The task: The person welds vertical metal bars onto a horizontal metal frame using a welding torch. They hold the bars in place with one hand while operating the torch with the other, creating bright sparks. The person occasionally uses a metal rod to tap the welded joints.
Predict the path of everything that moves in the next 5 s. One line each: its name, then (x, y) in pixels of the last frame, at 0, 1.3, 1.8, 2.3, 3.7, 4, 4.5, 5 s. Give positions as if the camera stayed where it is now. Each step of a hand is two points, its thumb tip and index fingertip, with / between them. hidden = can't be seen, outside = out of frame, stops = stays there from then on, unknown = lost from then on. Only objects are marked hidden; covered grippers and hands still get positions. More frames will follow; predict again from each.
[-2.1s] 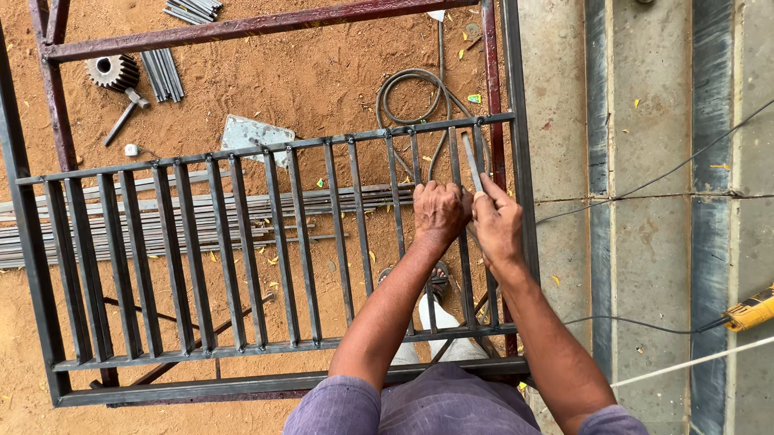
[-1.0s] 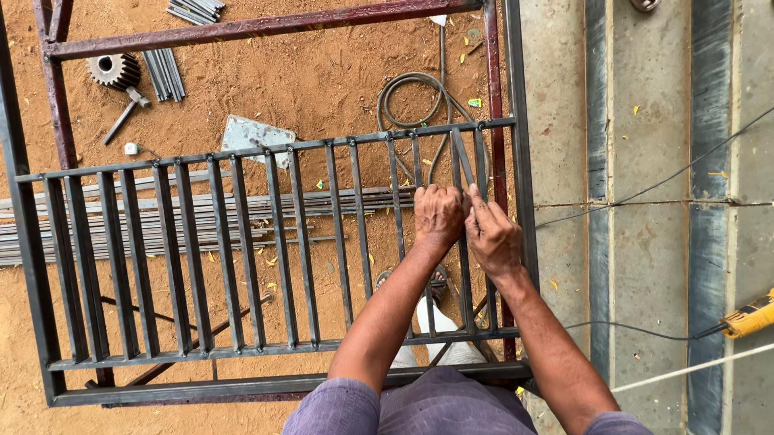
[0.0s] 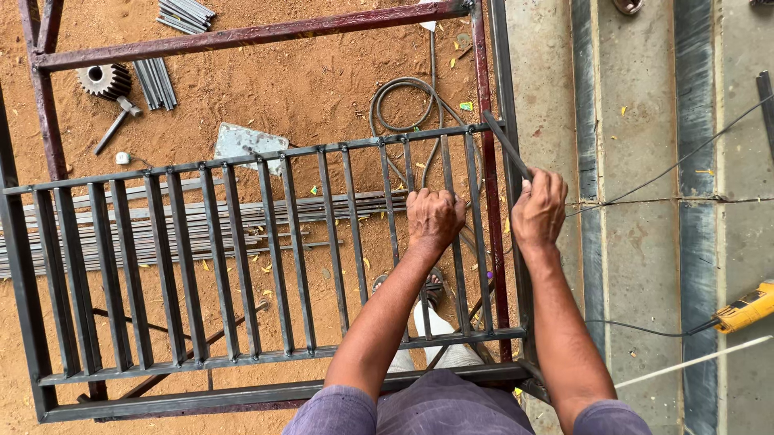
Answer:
short dark metal bar: (510, 150) (513, 166) stops
black welding torch with electrode: hidden hidden (547, 366) (533, 357) (733, 403) (653, 317) (551, 285) (541, 275)
left hand: (454, 198)/(446, 214) (459, 198)/(449, 205) (464, 192)/(451, 197) (447, 197)/(441, 207) (467, 259)/(443, 228) (472, 258)/(449, 230) stops
right hand: (527, 182)/(531, 173) (451, 173)/(458, 147) (494, 348)/(493, 341) (512, 360)/(521, 344) (722, 424)/(714, 389) (639, 349)/(654, 293) (505, 313)/(570, 250) (500, 304)/(561, 242)

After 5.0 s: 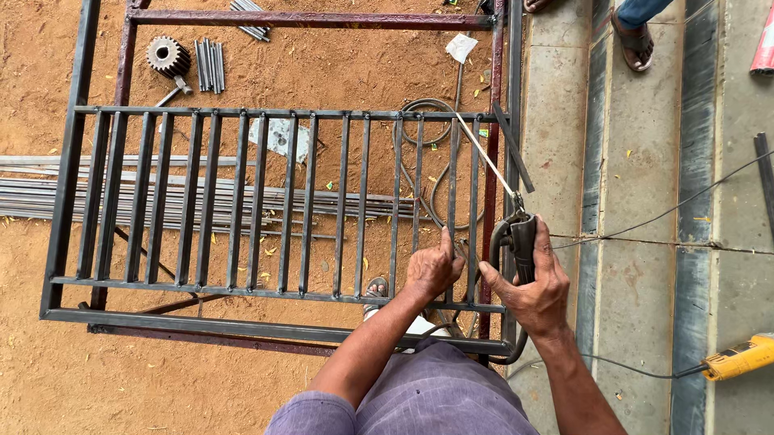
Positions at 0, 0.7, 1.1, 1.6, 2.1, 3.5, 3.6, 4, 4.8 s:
black welding torch with electrode: (521, 243) (519, 245) (519, 246) (524, 251) (526, 248) (526, 251) (530, 255) (554, 275) (602, 371)
left hand: (460, 257)/(443, 229) (457, 256)/(442, 229) (458, 256)/(443, 229) (459, 256)/(445, 228) (461, 255)/(446, 229) (458, 254)/(442, 226) (457, 253)/(442, 228) (450, 254)/(437, 226) (431, 252)/(429, 256)
right hand: (481, 269)/(541, 217) (479, 272)/(537, 221) (479, 273)/(538, 222) (485, 272)/(523, 232) (483, 273)/(543, 223) (483, 271)/(542, 225) (485, 273)/(544, 228) (504, 289)/(574, 249) (548, 362)/(601, 352)

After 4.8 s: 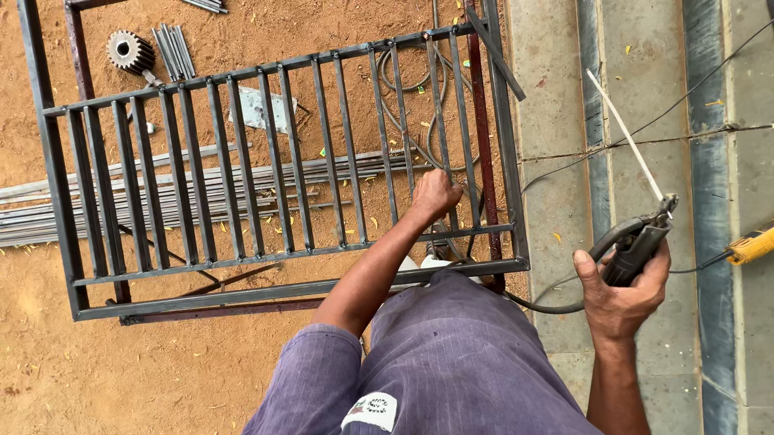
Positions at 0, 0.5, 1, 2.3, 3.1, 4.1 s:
short dark metal bar: (496, 54) (496, 54) (496, 54) (508, 86) (541, 138) (486, 242)
black welding torch with electrode: (637, 249) (584, 292) (536, 322) (496, 312) stops
left hand: (447, 190)/(446, 194) (450, 190)/(448, 199) (458, 196)/(446, 204) (463, 199)/(453, 206) (464, 193)/(457, 191) (461, 189)/(456, 195)
right hand: (580, 253)/(634, 234) (549, 277)/(591, 279) (512, 304)/(538, 310) (520, 125)/(545, 108) (527, 175)/(518, 180) (495, 267)/(497, 267)

